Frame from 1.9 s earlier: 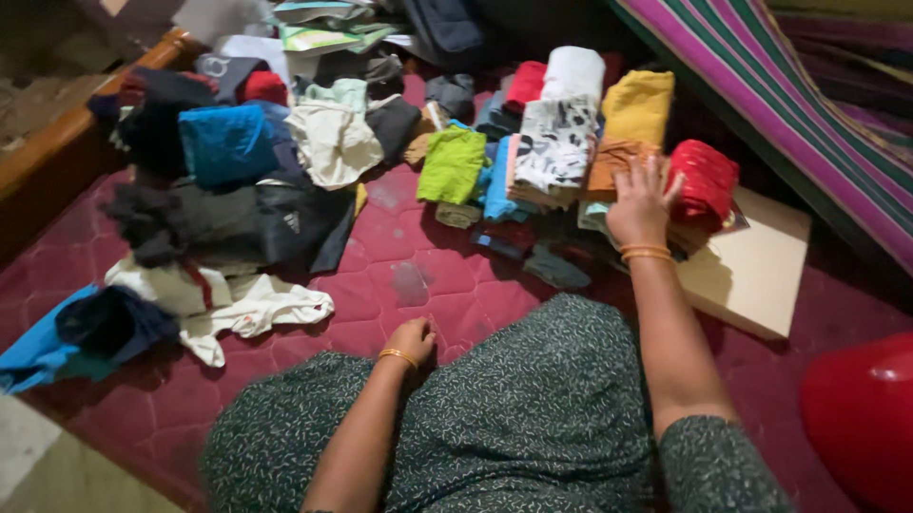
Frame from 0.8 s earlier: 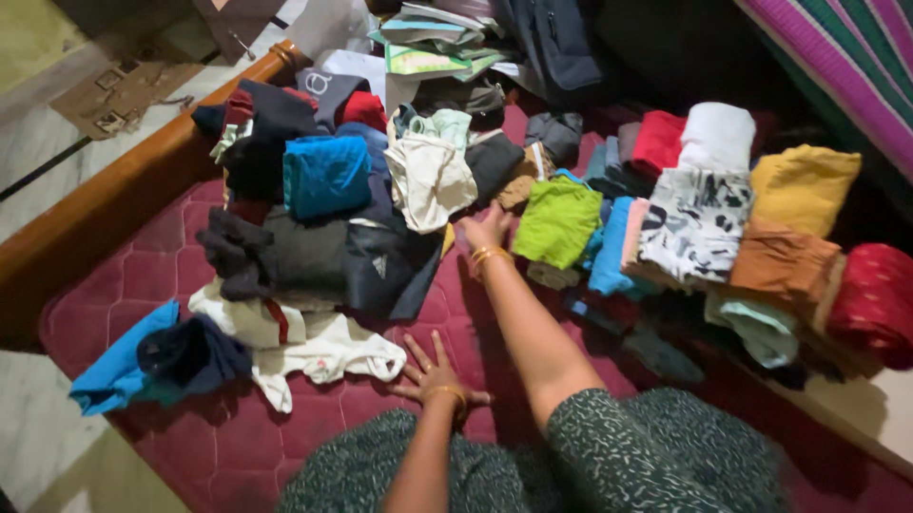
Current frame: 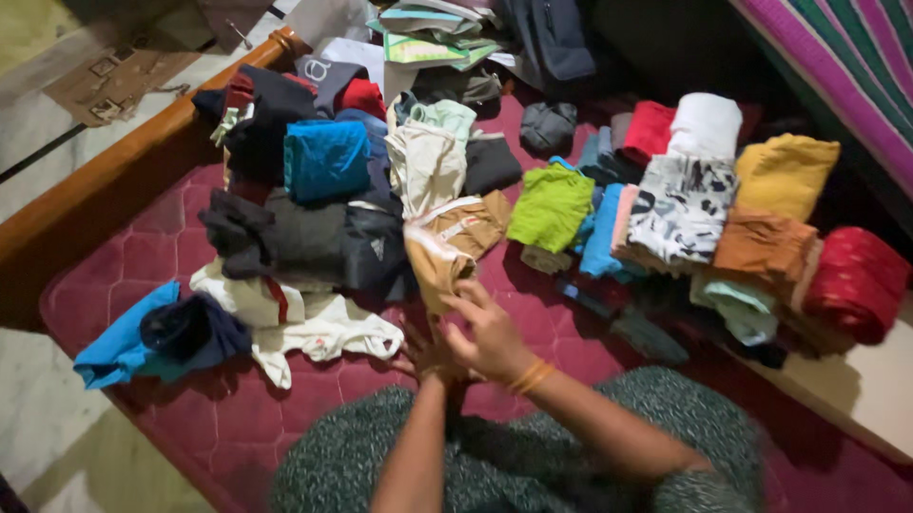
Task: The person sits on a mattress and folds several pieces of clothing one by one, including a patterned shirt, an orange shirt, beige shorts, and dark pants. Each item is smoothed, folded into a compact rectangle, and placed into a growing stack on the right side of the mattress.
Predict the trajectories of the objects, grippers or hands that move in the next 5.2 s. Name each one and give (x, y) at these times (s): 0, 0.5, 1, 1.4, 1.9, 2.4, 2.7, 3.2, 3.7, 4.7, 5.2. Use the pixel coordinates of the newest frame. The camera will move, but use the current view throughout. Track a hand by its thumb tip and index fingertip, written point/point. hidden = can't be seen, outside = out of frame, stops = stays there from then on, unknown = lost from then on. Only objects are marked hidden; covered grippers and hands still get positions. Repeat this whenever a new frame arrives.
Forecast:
tan pants with white stripes: (451, 242) (476, 293) (459, 294) (484, 320) (464, 324) (468, 332) (468, 334) (466, 318) (491, 329) (503, 349) (432, 305)
left hand: (491, 374)/(426, 308) (464, 335)/(438, 318) (427, 333)/(422, 332) (514, 404)/(514, 405) (410, 320)/(398, 327) (525, 391)/(495, 337) (519, 391)/(511, 346) (491, 353)/(484, 345) (514, 349)/(506, 330) (491, 322)/(495, 305) (364, 314)/(369, 294)
right hand: (451, 325)/(446, 294) (489, 417)/(482, 384) (494, 391)/(484, 358) (493, 365)/(494, 341) (504, 346)/(505, 348) (526, 356)/(517, 324) (513, 365)/(506, 328) (504, 371)/(502, 345) (516, 365)/(509, 335) (528, 355)/(539, 331) (570, 371)/(553, 356)

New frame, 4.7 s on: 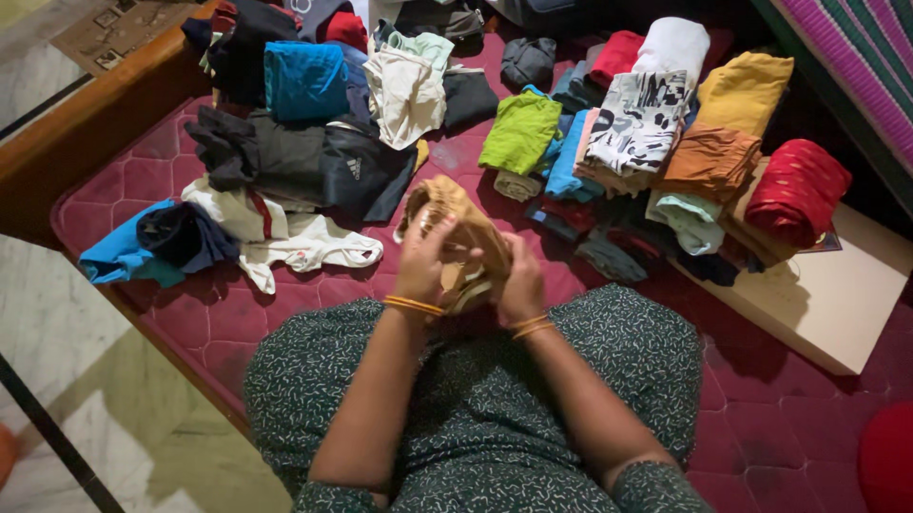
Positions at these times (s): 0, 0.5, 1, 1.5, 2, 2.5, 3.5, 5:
tan pants with white stripes: (456, 239) (400, 212) (378, 270) (396, 271) (397, 272) (406, 270) (414, 266) (423, 260)
left hand: (448, 218)/(454, 205) (340, 220)/(345, 204) (313, 259)/(322, 255) (322, 254)/(329, 250) (318, 258)/(328, 258) (321, 257)/(329, 254) (311, 267)/(307, 260) (349, 253)/(338, 257)
right hand: (487, 259)/(498, 238) (532, 286)/(518, 274) (445, 290)/(445, 255) (502, 292)/(504, 273) (485, 271)/(492, 251) (517, 263)/(522, 256) (479, 318)/(472, 297) (508, 261)/(516, 253)

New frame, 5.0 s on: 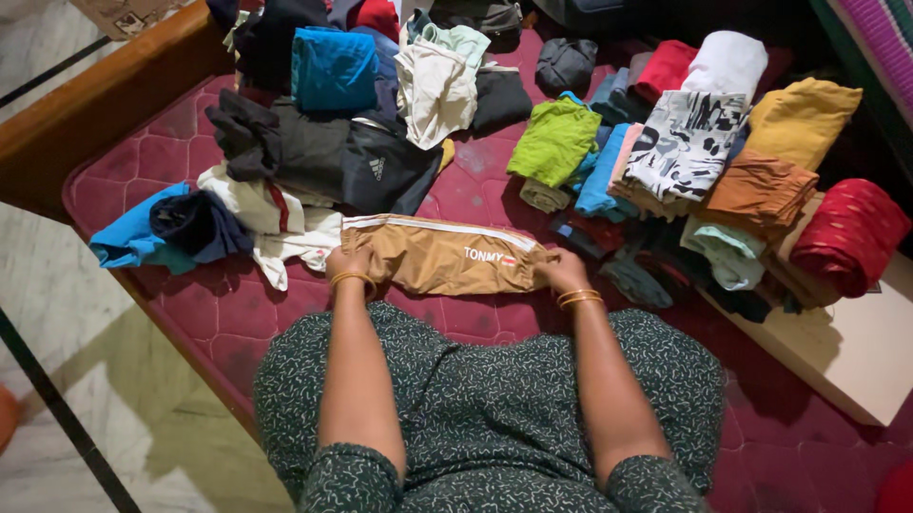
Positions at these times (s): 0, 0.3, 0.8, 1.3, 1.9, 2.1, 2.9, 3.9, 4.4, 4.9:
tan pants with white stripes: (445, 256) (458, 278) (453, 278) (505, 280) (519, 281) (525, 280) (508, 288) (493, 300) (479, 283) (747, 163)
left hand: (370, 244)/(358, 246) (371, 259)/(340, 262) (379, 245)/(371, 256) (481, 278)/(495, 276) (455, 266)/(450, 267) (444, 261)/(441, 265) (478, 283)/(462, 280) (486, 298)/(469, 289) (468, 270)/(464, 275) (484, 288)/(476, 287)
right hand: (533, 265)/(542, 257) (567, 278)/(579, 265) (542, 274)/(554, 248) (495, 285)/(495, 268) (554, 284)/(571, 282) (557, 267)/(557, 251) (506, 283)/(504, 271) (495, 296)/(507, 275) (483, 309)/(482, 278) (731, 203)/(748, 183)

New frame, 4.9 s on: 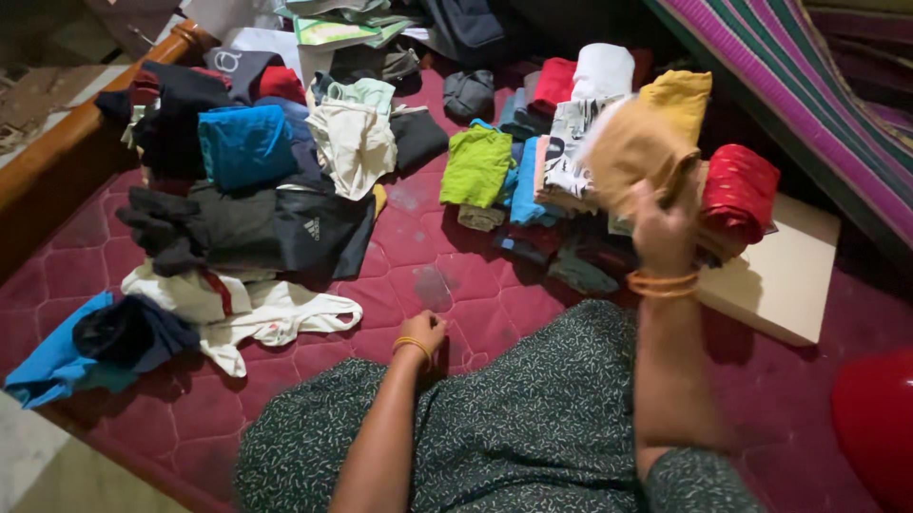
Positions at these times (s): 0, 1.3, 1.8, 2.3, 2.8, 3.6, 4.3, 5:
dark Adidas pants: (324, 232) (325, 230) (463, 284) (437, 283) (433, 324) (423, 305) (424, 313) (396, 312)
left hand: (444, 319)/(437, 320) (429, 347)/(384, 295) (432, 341)/(379, 289) (412, 302)/(402, 306) (421, 308)/(416, 312) (308, 299)/(308, 319) (279, 295)/(295, 297) (221, 308)/(224, 321)
right hand: (636, 193)/(644, 173) (364, 263)/(362, 252) (525, 287)/(530, 293) (475, 307)/(463, 290) (434, 314)/(442, 288) (547, 286)/(576, 260) (548, 280)/(550, 273) (465, 361)/(461, 353)

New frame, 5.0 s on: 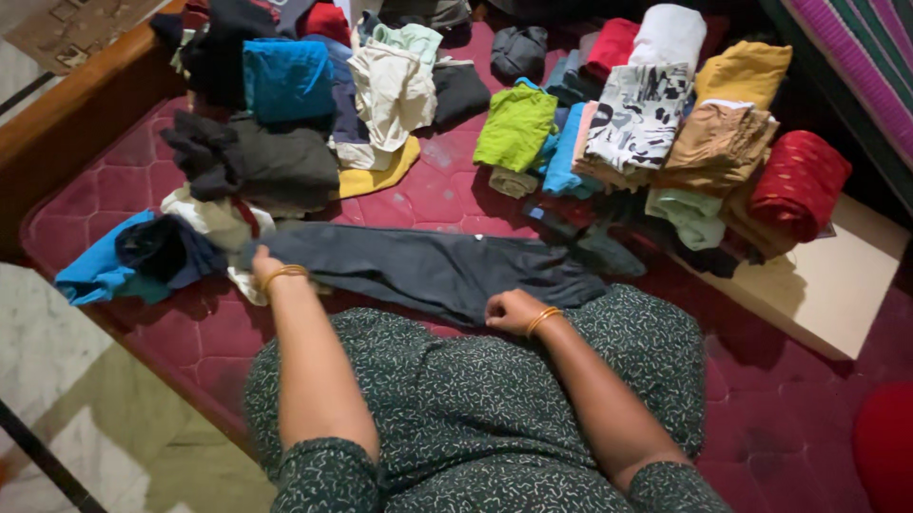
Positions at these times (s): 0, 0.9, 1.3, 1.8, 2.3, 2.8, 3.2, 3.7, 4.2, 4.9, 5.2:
dark Adidas pants: (428, 269) (471, 272) (496, 274) (469, 265) (455, 268) (495, 267) (483, 261) (448, 267) (450, 281) (454, 266) (453, 264)
left hand: (260, 245)/(262, 259) (500, 302)/(503, 285) (437, 275)/(409, 263) (403, 270)/(374, 265) (396, 268)/(375, 269) (475, 282)/(466, 256) (481, 292)/(478, 280) (374, 263)/(359, 259) (388, 263)/(383, 253) (385, 280)/(366, 277) (423, 268)/(419, 259)
right hand: (489, 328)/(487, 320) (534, 261)/(537, 251) (555, 274)/(589, 253) (530, 263)/(552, 224) (474, 302)/(478, 250) (475, 299)/(469, 277) (499, 259)/(505, 244) (484, 270)/(485, 252) (505, 282)/(510, 258) (526, 256)/(544, 238) (476, 281)/(473, 262)

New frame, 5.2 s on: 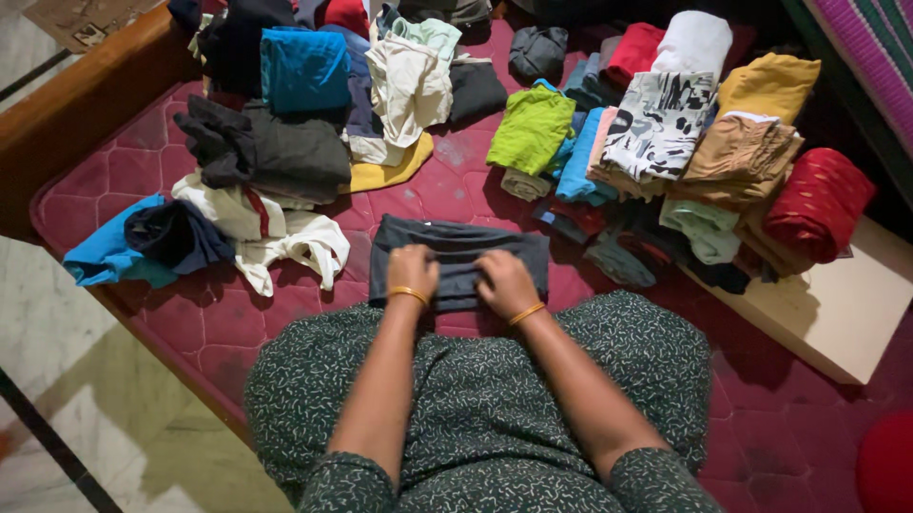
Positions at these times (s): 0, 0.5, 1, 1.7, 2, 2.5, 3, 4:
dark Adidas pants: (459, 264) (458, 263) (459, 267) (467, 276) (464, 275) (464, 281) (461, 275) (882, 355)
left hand: (429, 266)/(425, 257) (435, 261)/(411, 226) (420, 261)/(398, 241) (484, 289)/(496, 259) (496, 301)/(490, 260) (448, 268)/(421, 272) (440, 253)/(446, 269) (480, 284)/(471, 283)
right hand: (481, 282)/(480, 262) (471, 280)/(479, 242) (441, 282)/(445, 244) (473, 306)/(469, 281) (505, 279)/(498, 269) (468, 295)/(480, 252) (475, 320)/(467, 270) (879, 359)/(872, 336)

